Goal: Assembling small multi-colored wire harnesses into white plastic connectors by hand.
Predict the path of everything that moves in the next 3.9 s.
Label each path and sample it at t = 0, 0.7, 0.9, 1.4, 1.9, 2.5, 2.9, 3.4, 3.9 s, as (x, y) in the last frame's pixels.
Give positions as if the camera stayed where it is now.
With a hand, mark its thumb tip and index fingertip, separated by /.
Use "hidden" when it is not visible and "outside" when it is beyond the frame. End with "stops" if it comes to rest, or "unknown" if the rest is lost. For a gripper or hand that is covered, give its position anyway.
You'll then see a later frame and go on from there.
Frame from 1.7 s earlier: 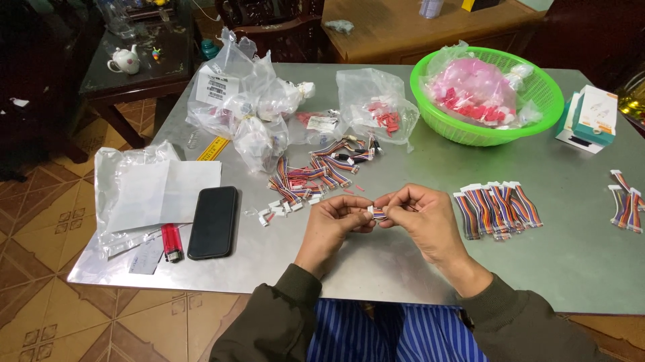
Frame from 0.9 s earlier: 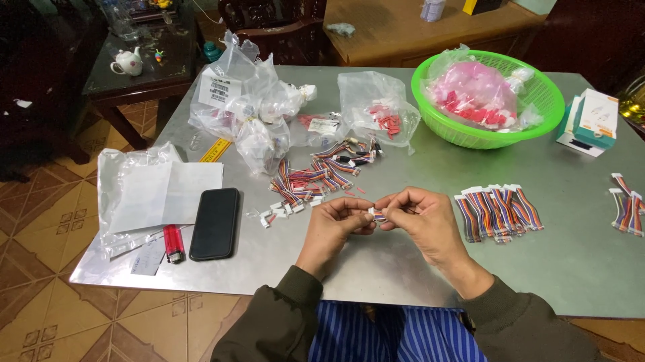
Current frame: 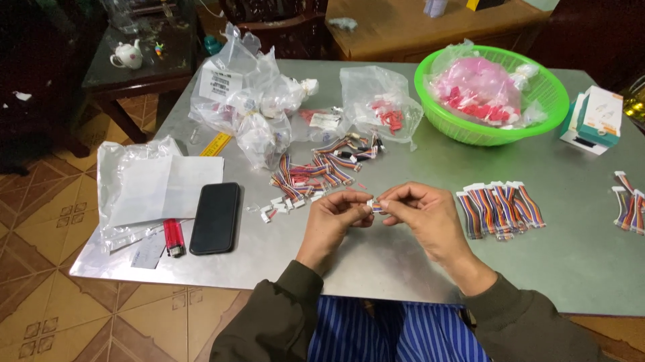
multicolored wire harness with white connectors: (378, 207) (380, 208) (381, 208) (381, 208) (392, 208) (384, 208) (384, 210) (430, 212) (498, 199)
left hand: (372, 209)/(369, 197) (373, 208)/(371, 196) (372, 209)/(370, 196) (372, 209)/(371, 196) (368, 207)/(367, 194) (370, 207)/(368, 194) (371, 208)/(371, 198) (363, 192)/(355, 177) (342, 193)/(334, 176)
right hand: (380, 203)/(383, 203) (382, 203)/(384, 203) (382, 202)/(384, 204) (381, 203)/(383, 203) (382, 207)/(376, 205) (382, 214)/(378, 215) (382, 216)/(380, 219) (425, 196)/(424, 195) (493, 195)/(497, 192)

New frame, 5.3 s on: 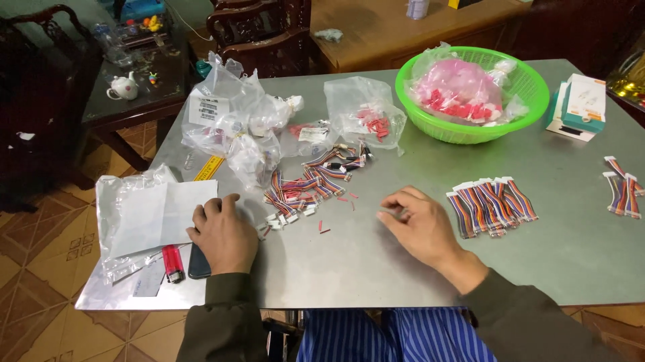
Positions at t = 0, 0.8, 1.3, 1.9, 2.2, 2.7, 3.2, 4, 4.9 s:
multicolored wire bundle with one loose end: hidden hidden (344, 181) (354, 191) (353, 196) (375, 201) (375, 205) (375, 210) (364, 204)
left hand: (236, 224)/(235, 200) (285, 212)/(284, 186) (333, 212)/(332, 196) (359, 213)/(351, 201) (357, 219)/(350, 203) (366, 223)/(357, 206) (369, 232)/(359, 204) (373, 233)/(365, 205) (365, 225)/(352, 194)
right hand: (381, 216)/(381, 205) (336, 193)/(338, 187) (347, 179)/(349, 181) (370, 210)/(364, 216) (366, 216)/(360, 219) (363, 220)/(364, 219) (363, 222)/(369, 226) (367, 213)/(371, 217) (363, 220)/(366, 216)

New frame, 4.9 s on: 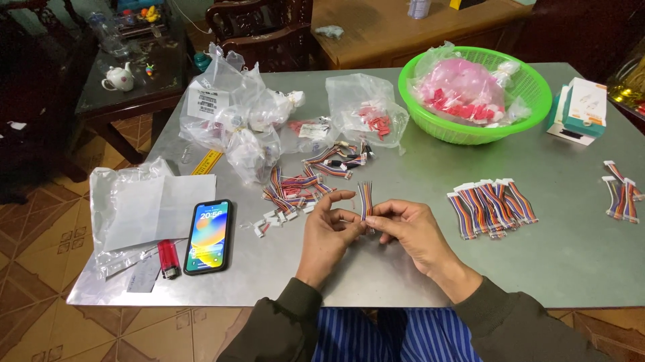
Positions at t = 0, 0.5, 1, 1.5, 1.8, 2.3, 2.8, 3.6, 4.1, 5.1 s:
multicolored wire bundle with one loose end: (366, 204) (369, 210) (361, 209) (365, 210) (364, 211) (369, 211) (373, 213) (378, 216) (381, 221) (386, 211)
left hand: (366, 226)/(354, 194) (368, 228)/(358, 197) (367, 227)/(353, 195) (369, 228)/(354, 194) (367, 228)/(353, 194) (370, 229)/(354, 193) (368, 228)/(356, 193) (373, 234)/(360, 192) (370, 228)/(363, 199) (312, 211)/(315, 205)

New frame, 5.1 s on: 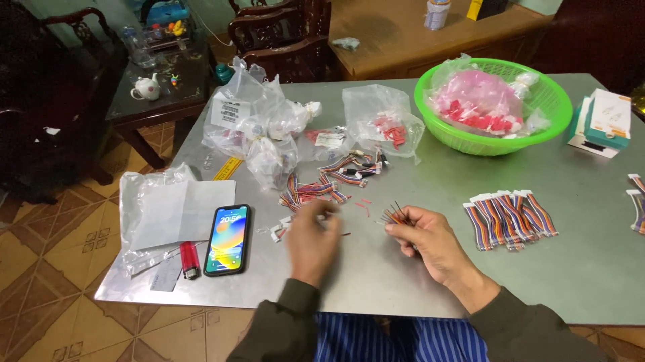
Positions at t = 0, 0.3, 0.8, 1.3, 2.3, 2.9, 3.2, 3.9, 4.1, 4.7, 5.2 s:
left hand: (327, 219)/(330, 213) (324, 224)/(318, 217) (337, 222)/(334, 219) (373, 230)/(369, 220) (370, 218)/(373, 205) (372, 219)/(374, 208) (372, 225)/(375, 209) stops

